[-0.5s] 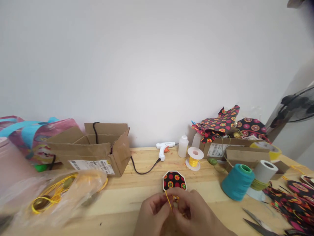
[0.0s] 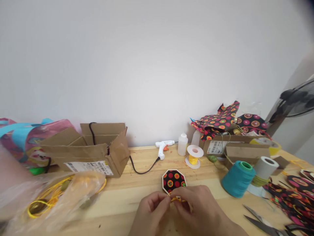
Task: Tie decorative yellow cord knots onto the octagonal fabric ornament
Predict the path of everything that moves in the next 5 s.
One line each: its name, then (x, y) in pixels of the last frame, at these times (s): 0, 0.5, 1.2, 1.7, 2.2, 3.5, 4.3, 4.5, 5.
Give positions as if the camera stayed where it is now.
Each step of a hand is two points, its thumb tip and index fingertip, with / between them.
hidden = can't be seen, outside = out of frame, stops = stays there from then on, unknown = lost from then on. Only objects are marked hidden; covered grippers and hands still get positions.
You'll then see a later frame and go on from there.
octagonal patterned fabric ornament: (174, 182) (173, 182) (173, 182) (173, 183) (173, 183) (173, 184) (173, 182) (172, 186) (175, 197)
knotted yellow cord: (175, 199) (173, 198) (174, 199) (172, 199) (173, 199) (177, 199) (175, 200) (175, 201) (182, 212)
left hand: (173, 196)/(175, 204) (173, 196)/(171, 201) (174, 199)/(175, 202) (173, 199)/(170, 203) (177, 204)/(171, 197) (176, 204)/(176, 204) (176, 201)/(173, 199) (179, 205)/(177, 201) (190, 221)/(187, 225)
right hand: (181, 201)/(170, 201) (183, 201)/(173, 202) (183, 200)/(175, 203) (182, 200)/(174, 202) (176, 202)/(175, 204) (182, 184)/(184, 196) (186, 191)/(187, 207) (189, 177)/(193, 195) (187, 170)/(189, 188)

